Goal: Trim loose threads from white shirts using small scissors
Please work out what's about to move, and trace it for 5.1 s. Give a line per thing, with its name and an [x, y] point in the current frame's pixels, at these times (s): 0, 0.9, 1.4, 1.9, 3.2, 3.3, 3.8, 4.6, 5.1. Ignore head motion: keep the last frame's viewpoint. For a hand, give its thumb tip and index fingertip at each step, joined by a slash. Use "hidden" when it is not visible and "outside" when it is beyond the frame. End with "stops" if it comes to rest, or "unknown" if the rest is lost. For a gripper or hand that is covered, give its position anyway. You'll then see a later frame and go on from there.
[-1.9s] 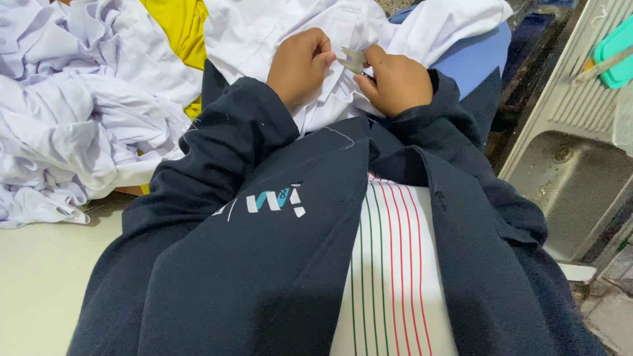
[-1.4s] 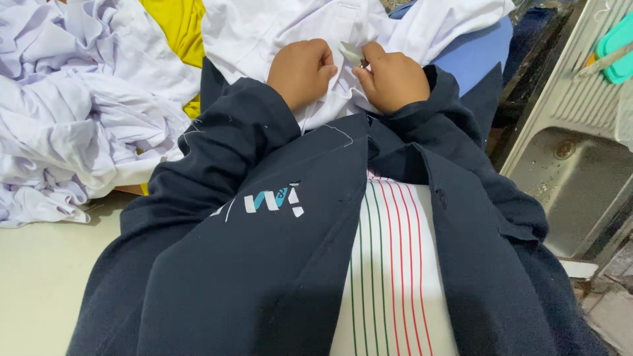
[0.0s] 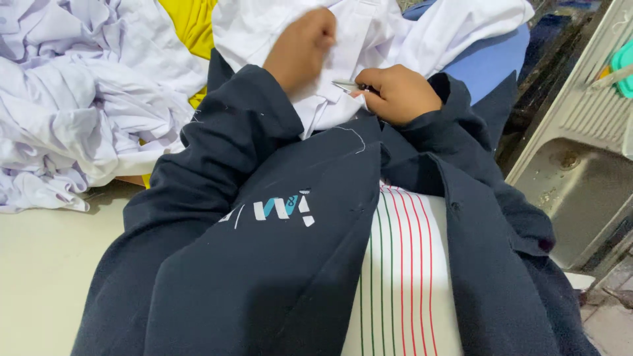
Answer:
small thread snips: [356, 87] [354, 130] [350, 129] [351, 90] [337, 96] [336, 96] [336, 102] [354, 97] [358, 94]
white button-up shirt: [354, 42] [343, 61] [342, 59] [341, 60] [339, 61] [338, 60] [337, 63] [347, 63] [342, 64]
left hand: [319, 39]/[321, 39] [312, 87]/[313, 93] [322, 113]/[320, 88] [314, 83]/[311, 86] [314, 81]/[308, 85] [311, 81]/[308, 86] [309, 77]/[303, 84] [317, 107]/[314, 86] [315, 96]/[310, 99]
right hand: [354, 93]/[360, 90] [349, 142]/[329, 120] [355, 137]/[335, 121] [346, 98]/[354, 97] [339, 102]/[356, 103] [337, 101]/[358, 105] [333, 111]/[364, 111] [353, 107]/[367, 99] [355, 103]/[367, 97]

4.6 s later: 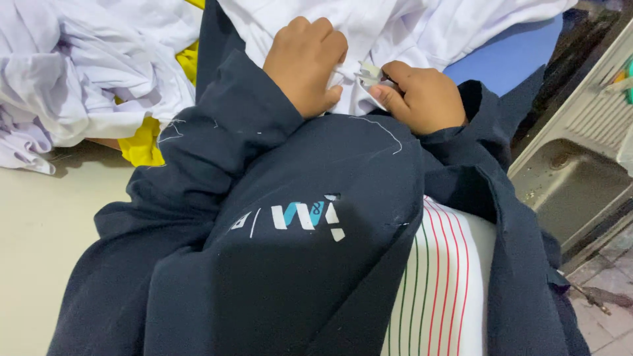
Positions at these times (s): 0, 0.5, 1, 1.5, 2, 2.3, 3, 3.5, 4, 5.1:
small thread snips: [376, 77] [382, 74] [366, 83] [361, 81] [366, 80] [358, 80] [363, 97] [349, 103] [361, 98] [386, 24]
white button-up shirt: [374, 36] [371, 36] [369, 36] [368, 39] [370, 37] [366, 33] [373, 31] [373, 26] [383, 22] [377, 13]
left hand: [333, 84]/[333, 59] [337, 71]/[330, 74] [339, 77]/[317, 87] [340, 79]/[321, 86] [342, 78]/[319, 87] [340, 79]/[321, 87] [305, 37]/[303, 19] [305, 16]/outside [353, 12]/[362, 15] [348, 25]/[355, 28]
right hand: [374, 89]/[389, 81] [379, 84]/[390, 79] [367, 91]/[384, 91] [363, 92]/[379, 85] [364, 93]/[379, 85] [360, 91]/[373, 85] [360, 113]/[355, 83] [343, 112]/[328, 73] [355, 112]/[339, 72] [385, 40]/[393, 28]

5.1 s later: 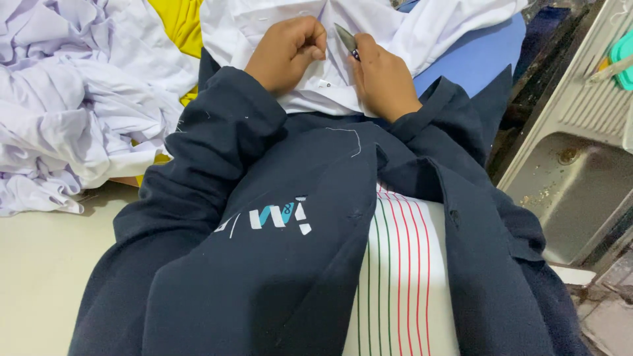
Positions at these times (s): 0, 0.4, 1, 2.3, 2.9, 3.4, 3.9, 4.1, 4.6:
small thread snips: [350, 45] [362, 44] [360, 52] [351, 49] [414, 27] [385, 55] [365, 58] stops
white button-up shirt: [338, 38] [337, 38] [342, 35] [341, 34] [355, 37] [352, 34] [345, 33] stops
left hand: [315, 51]/[319, 52] [336, 44]/[326, 52] [323, 45]/[325, 50] [319, 34]/[314, 29] [351, 71]/[343, 37] [329, 24]/[308, 14] [294, 14]/[295, 7] [332, 57]/[334, 43] [312, 26]/[305, 36]
right hand: [351, 59]/[357, 48] [356, 57]/[365, 37] [357, 69]/[364, 50] [349, 65]/[356, 53] [406, 33]/[405, 30] [364, 69]/[376, 60] [348, 65]/[354, 63] [347, 67]/[354, 62] [353, 70]/[358, 65]

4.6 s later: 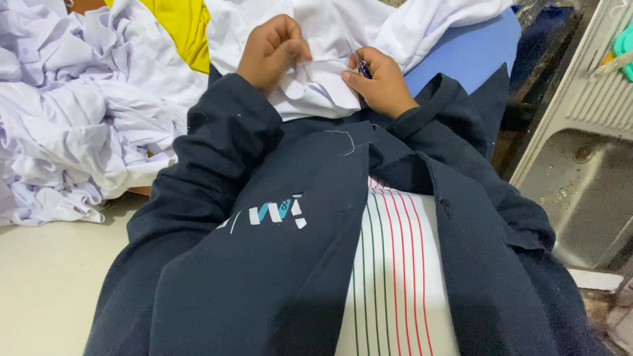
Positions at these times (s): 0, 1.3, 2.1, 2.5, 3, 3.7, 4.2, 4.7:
small thread snips: [360, 64] [362, 64] [351, 69] [353, 76] [349, 86] [348, 88] [347, 97] [349, 99]
left hand: [304, 37]/[298, 46] [320, 69]/[313, 45] [312, 50]/[310, 54] [314, 62]/[321, 64] [323, 69]/[321, 74] [242, 24]/[221, 5] [313, 69]/[318, 76] [315, 59]/[311, 66]
right hand: [347, 76]/[352, 71] [348, 75]/[354, 69] [341, 80]/[355, 73] [344, 86]/[360, 76] [340, 101]/[361, 91] [342, 102]/[357, 96] [343, 111]/[356, 103] [343, 110]/[354, 101]

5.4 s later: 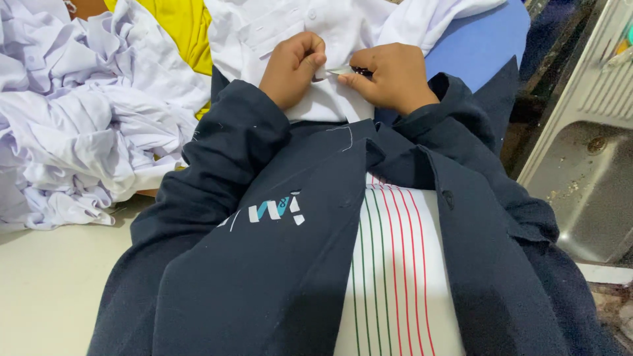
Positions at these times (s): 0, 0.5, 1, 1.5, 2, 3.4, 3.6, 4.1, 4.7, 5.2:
small thread snips: [351, 70] [355, 63] [356, 65] [363, 62] [355, 64] [363, 65] [360, 67] [358, 70] [351, 75] [362, 67]
left hand: [319, 56]/[317, 63] [329, 62]/[301, 55] [347, 78]/[331, 74] [334, 65]/[326, 70] [336, 69]/[329, 72] [339, 73]/[348, 48] [340, 70]/[339, 67] [329, 61]/[320, 66] [327, 54]/[322, 64] [336, 79]/[325, 45]
right hand: [340, 74]/[363, 78] [345, 74]/[358, 67] [344, 77]/[363, 71] [353, 75]/[363, 63] [346, 75]/[356, 67] [352, 66]/[351, 69] [347, 66]/[348, 69] [349, 82]/[360, 68] [348, 86]/[365, 84] [355, 78]/[367, 72]

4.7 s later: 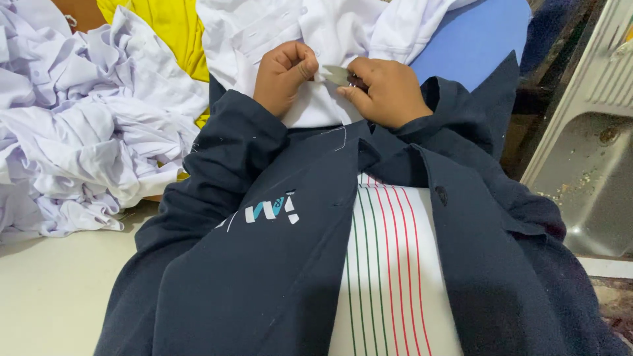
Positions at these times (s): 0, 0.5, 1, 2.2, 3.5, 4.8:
small thread snips: [345, 77] [355, 69] [354, 77] [344, 64] [378, 51] [392, 47]
white button-up shirt: [326, 44] [327, 45] [328, 43] [317, 36] [311, 52] [323, 46]
left hand: [318, 58]/[314, 68] [329, 83]/[316, 49] [327, 82]/[317, 51] [307, 57]/[307, 53] [346, 44]/[344, 58] [359, 57]/[344, 47]
right hand: [342, 88]/[360, 85] [349, 80]/[361, 73] [351, 85]/[360, 81] [326, 78]/[329, 55] [370, 61]/[388, 50] [381, 61]/[395, 54]

